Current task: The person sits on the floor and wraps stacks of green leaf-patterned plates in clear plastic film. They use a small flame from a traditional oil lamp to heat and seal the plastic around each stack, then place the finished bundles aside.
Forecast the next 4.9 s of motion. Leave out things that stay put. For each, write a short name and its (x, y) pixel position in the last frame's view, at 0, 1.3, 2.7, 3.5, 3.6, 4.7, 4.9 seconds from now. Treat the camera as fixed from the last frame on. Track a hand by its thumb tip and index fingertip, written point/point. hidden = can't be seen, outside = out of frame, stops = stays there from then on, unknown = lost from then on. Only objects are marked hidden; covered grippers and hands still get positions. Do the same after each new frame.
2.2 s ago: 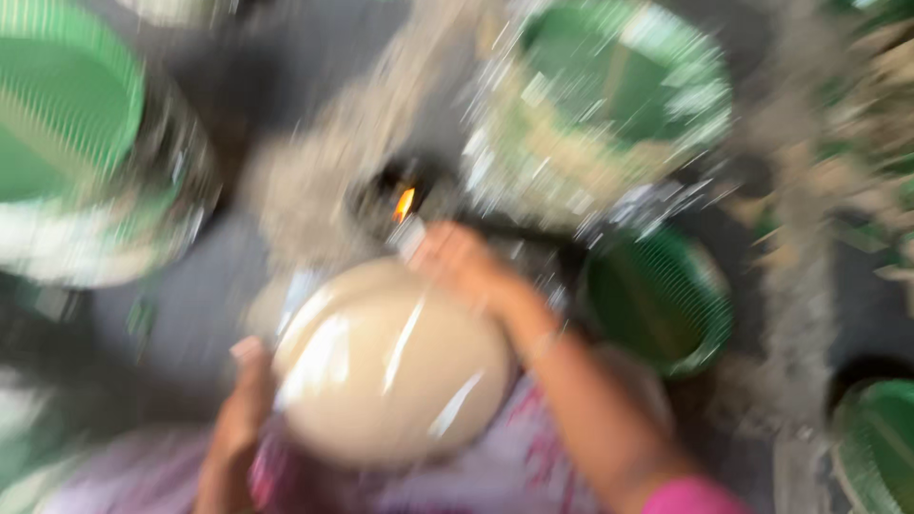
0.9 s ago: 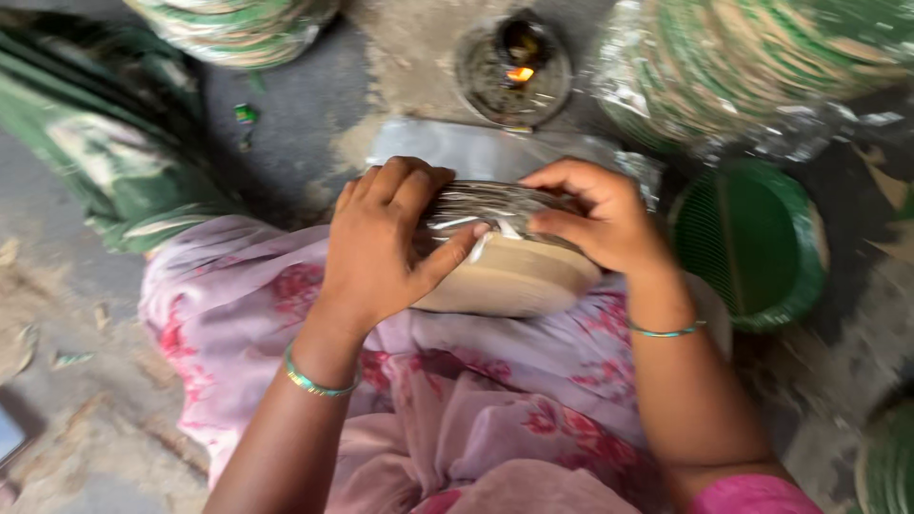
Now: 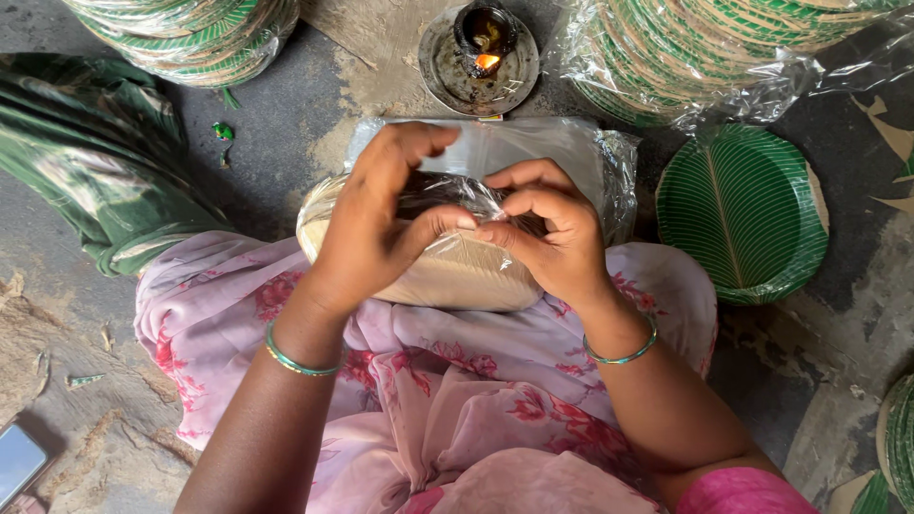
plastic-wrapped stack of green leaf plates: (426, 246) (405, 189) (421, 245) outside outside outside outside
left hand: (468, 219)/(444, 153) (317, 193)/(310, 177) (336, 285)/(304, 220) outside outside (314, 241)/(308, 223) (395, 249)/(393, 220)
right hand: (484, 231)/(499, 215) (485, 117)/(491, 116) (522, 194)/(510, 188) (470, 173)/(464, 149) (468, 185)/(461, 161) outside outside

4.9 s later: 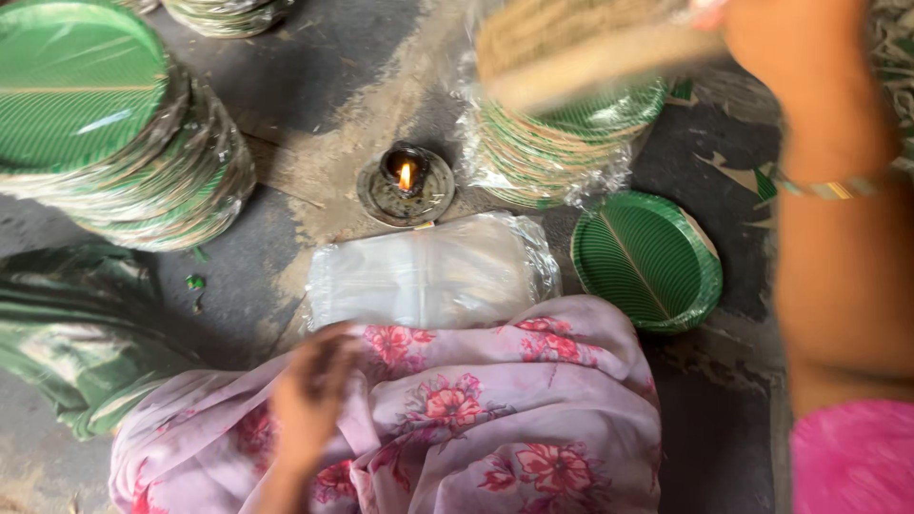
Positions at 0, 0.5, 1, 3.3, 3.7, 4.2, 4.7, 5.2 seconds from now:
plastic-wrapped stack of green leaf plates: (593, 50) (564, 379) (326, 282) (364, 296) (392, 306) (382, 306) (369, 320) (399, 310)
left hand: (352, 352)/(347, 327) (348, 396)/(354, 399) (256, 422)/(264, 411) (277, 258)/(273, 258) (312, 238)/(308, 238) (308, 245)/(299, 245) (317, 254)/(308, 258) (269, 301)/(293, 342)
right hand: (758, 10)/(737, 6) (582, 185)/(554, 185) (467, 289)/(462, 285) (397, 232)/(398, 234) (429, 216)/(438, 210) (412, 214)/(419, 203) (357, 260)/(351, 245) (415, 212)/(408, 210)

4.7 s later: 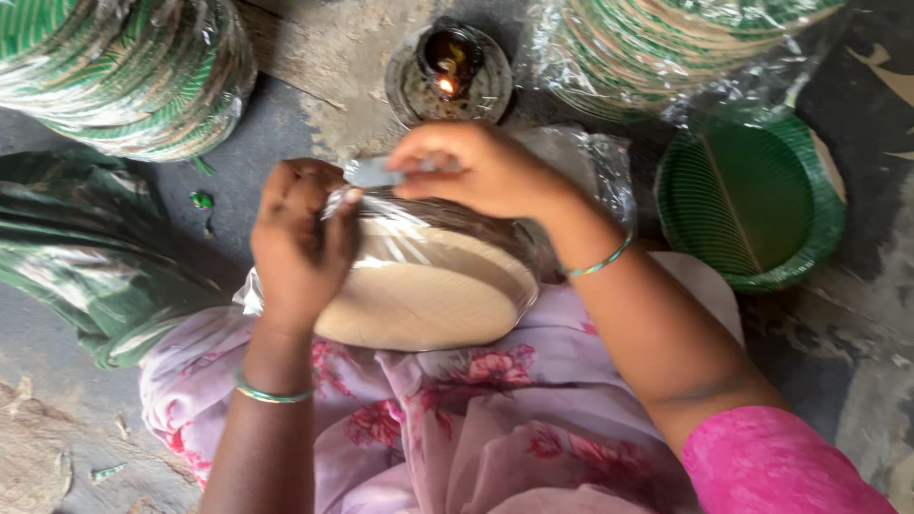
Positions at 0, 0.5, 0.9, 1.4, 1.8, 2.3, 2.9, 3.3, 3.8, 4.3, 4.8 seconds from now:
plastic-wrapped stack of green leaf plates: (414, 271) (443, 243) (433, 226) (382, 241) (350, 211) (361, 200) (462, 233) (352, 212) (415, 212) (387, 225) (411, 265)
left hand: (347, 191)/(335, 196) (289, 224)/(321, 269) (380, 271)/(350, 265) (316, 266)/(286, 245) (382, 317)/(348, 281) (333, 304)/(353, 275) (195, 226)/(186, 209) (191, 176)/(183, 173) (305, 154)/(308, 169) (256, 156)/(261, 165) (370, 161)/(364, 146)
right hand: (400, 196)/(391, 174) (470, 119)/(459, 113) (458, 97)/(459, 102) (454, 144)/(452, 131) (464, 177)/(455, 141) (466, 231)/(472, 240) (487, 110)/(487, 134) (466, 95)/(457, 94) (469, 98)/(474, 91) (460, 140)/(463, 114) (408, 172)/(407, 163)

